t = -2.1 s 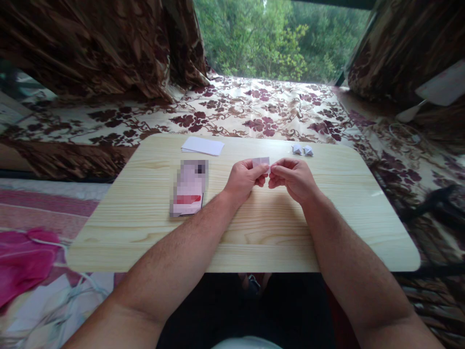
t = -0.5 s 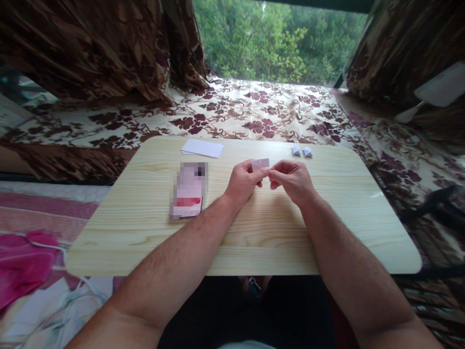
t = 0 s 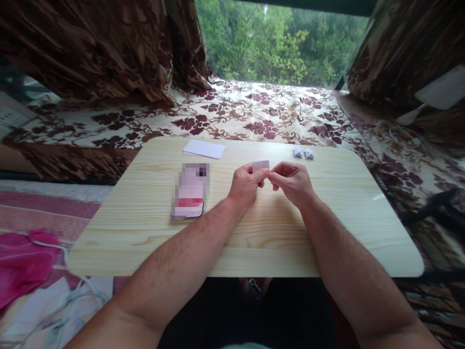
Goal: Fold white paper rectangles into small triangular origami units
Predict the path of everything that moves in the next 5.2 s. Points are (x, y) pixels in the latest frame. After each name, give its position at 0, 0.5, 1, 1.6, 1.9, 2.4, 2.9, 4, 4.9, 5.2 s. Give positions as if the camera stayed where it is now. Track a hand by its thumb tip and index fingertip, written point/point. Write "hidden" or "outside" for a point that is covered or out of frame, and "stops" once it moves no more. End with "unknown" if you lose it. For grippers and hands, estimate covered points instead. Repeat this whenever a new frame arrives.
small folded white paper: (261, 167) (258, 171) (260, 170) (263, 170) (262, 168) (262, 170) (264, 172) (264, 179) (262, 171) (263, 172)
left hand: (270, 170)/(264, 176) (270, 172)/(262, 178) (270, 170)/(262, 178) (269, 173)/(263, 177) (268, 172)/(264, 176) (268, 172)/(265, 177) (270, 175)/(265, 179) (270, 170)/(264, 175) (264, 163)/(259, 167) (267, 164)/(262, 167)
right hand: (266, 174)/(271, 179) (263, 178)/(269, 182) (265, 177)/(270, 180) (271, 177)/(273, 178) (271, 175)/(274, 178) (271, 174)/(273, 176) (271, 174)/(273, 179) (271, 172)/(273, 177) (267, 177)/(270, 166) (269, 174)/(270, 165)

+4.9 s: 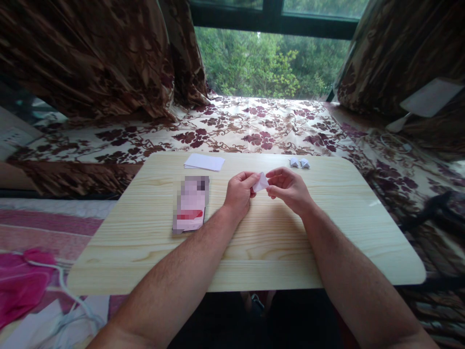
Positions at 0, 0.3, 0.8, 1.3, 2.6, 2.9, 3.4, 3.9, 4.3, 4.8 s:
small folded white paper: (261, 182) (262, 183) (266, 188) (267, 188) (269, 190) stops
left hand: (263, 174)/(258, 178) (266, 175)/(261, 178) (269, 179)/(266, 181) (269, 181)/(267, 179) (270, 188)/(268, 182) (271, 189)/(267, 182) (270, 181)/(266, 185) stops

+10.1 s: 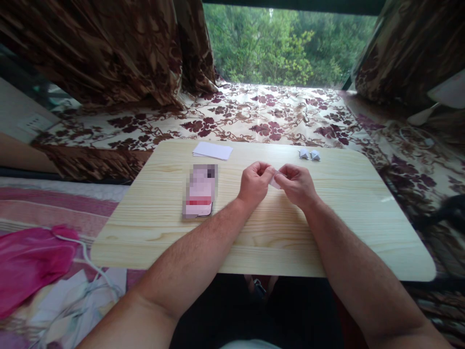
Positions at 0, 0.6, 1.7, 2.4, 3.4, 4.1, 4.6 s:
small folded white paper: (275, 180) (274, 180) (277, 176) (278, 176) (276, 176) (276, 177) (274, 170)
left hand: (276, 168)/(273, 172) (275, 168)/(272, 171) (279, 171)/(276, 179) (282, 169)/(277, 180) (277, 171)/(274, 179) (280, 173)/(275, 181) (275, 169)/(275, 168)
right hand: (275, 175)/(280, 182) (275, 172)/(277, 178) (279, 169)/(281, 172) (279, 170)/(282, 174) (278, 170)/(279, 172) (280, 172)/(282, 176) (285, 164)/(284, 166)

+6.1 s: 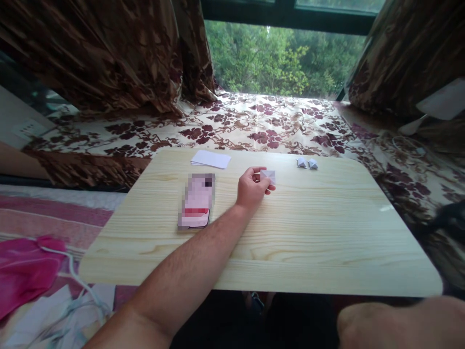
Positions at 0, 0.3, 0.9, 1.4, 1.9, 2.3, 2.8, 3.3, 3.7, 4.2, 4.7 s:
left hand: (273, 179)/(267, 169) (273, 179)/(267, 168) (273, 178)/(267, 167) (274, 179)/(269, 167) (274, 181)/(272, 168) (275, 181)/(274, 169) (278, 183)/(274, 169) (277, 182)/(273, 179) (278, 179)/(274, 181) (277, 182)/(274, 183) (283, 186)/(279, 188)

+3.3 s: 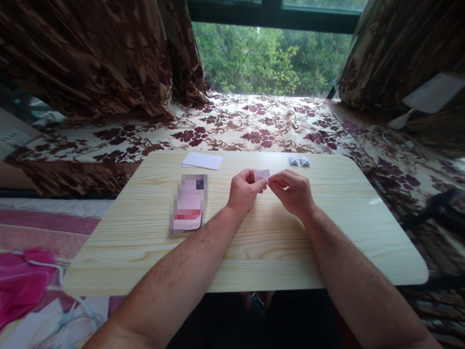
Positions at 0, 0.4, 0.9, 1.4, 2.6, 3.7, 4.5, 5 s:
small folded white paper: (262, 175) (261, 177) (263, 182) (264, 181) (263, 179) (271, 176) (273, 181) (274, 183)
left hand: (267, 181)/(264, 178) (267, 178)/(264, 180) (268, 181)/(265, 182) (273, 185)/(270, 187) (272, 184)/(269, 186) (277, 185)/(269, 185) (279, 192)/(271, 192) (279, 193)/(273, 194)
right hand: (272, 183)/(270, 184) (272, 182)/(270, 184) (271, 184)/(270, 184) (272, 182)/(273, 182) (271, 183)/(274, 182) (273, 182)/(274, 179) (277, 187)/(277, 189) (278, 189)/(279, 191)

